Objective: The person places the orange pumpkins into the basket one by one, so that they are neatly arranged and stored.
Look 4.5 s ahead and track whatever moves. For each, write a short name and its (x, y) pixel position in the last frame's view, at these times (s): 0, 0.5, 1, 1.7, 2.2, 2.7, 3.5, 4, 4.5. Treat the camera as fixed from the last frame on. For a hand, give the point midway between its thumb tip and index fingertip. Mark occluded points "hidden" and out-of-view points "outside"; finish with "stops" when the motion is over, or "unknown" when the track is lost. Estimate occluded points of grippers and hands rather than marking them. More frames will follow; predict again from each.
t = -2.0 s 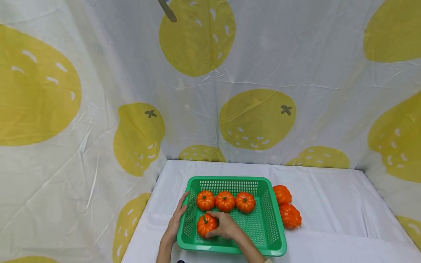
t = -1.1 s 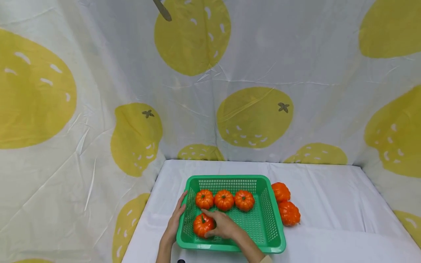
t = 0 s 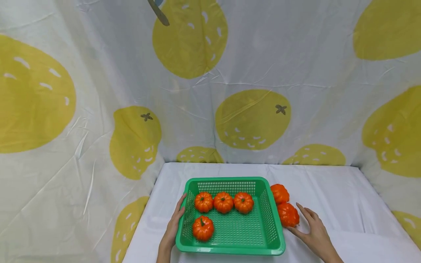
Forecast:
orange toy pumpkin: (288, 216) (289, 215) (294, 218) (297, 219) (302, 223) (300, 224) (307, 231) (305, 230) (309, 231)
right hand: (297, 216) (292, 215) (299, 216) (300, 218) (306, 222) (306, 224) (314, 234) (308, 229) (314, 230)

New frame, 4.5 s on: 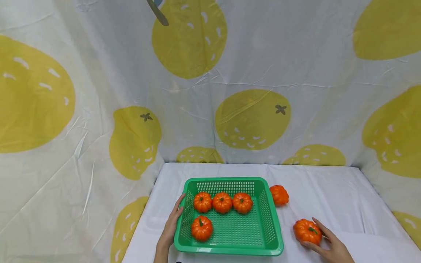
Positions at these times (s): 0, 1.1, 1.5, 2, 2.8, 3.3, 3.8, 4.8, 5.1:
orange toy pumpkin: (307, 232) (279, 204) (259, 203) (241, 209) (228, 222) (229, 229) (227, 229) (223, 230) (223, 230)
right hand: (313, 231) (287, 201) (264, 201) (244, 207) (231, 221) (232, 229) (230, 229) (252, 203) (283, 190)

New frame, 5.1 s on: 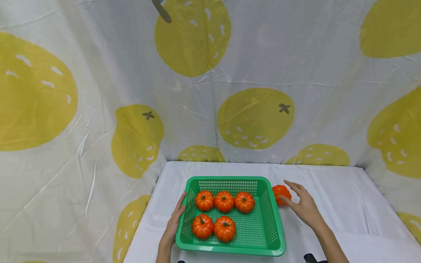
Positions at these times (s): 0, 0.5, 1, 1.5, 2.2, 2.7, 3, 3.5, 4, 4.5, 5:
orange toy pumpkin: (282, 195) (282, 195) (283, 195) (294, 201) (296, 207) (295, 210) (296, 212) (294, 210) (300, 214) stops
right hand: (286, 190) (287, 194) (289, 197) (301, 202) (301, 205) (302, 209) (302, 211) (300, 209) (305, 213) (302, 212) (302, 215)

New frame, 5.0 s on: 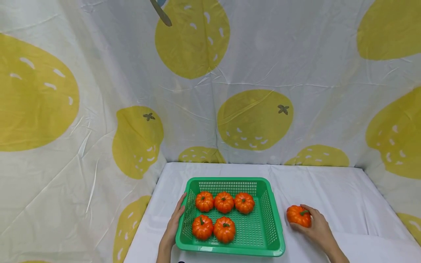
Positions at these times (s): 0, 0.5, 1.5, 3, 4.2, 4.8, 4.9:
orange toy pumpkin: (299, 217) (300, 223) (298, 215) (251, 212) (247, 224) stops
right hand: (301, 216) (304, 219) (302, 211) (253, 210) (247, 224) stops

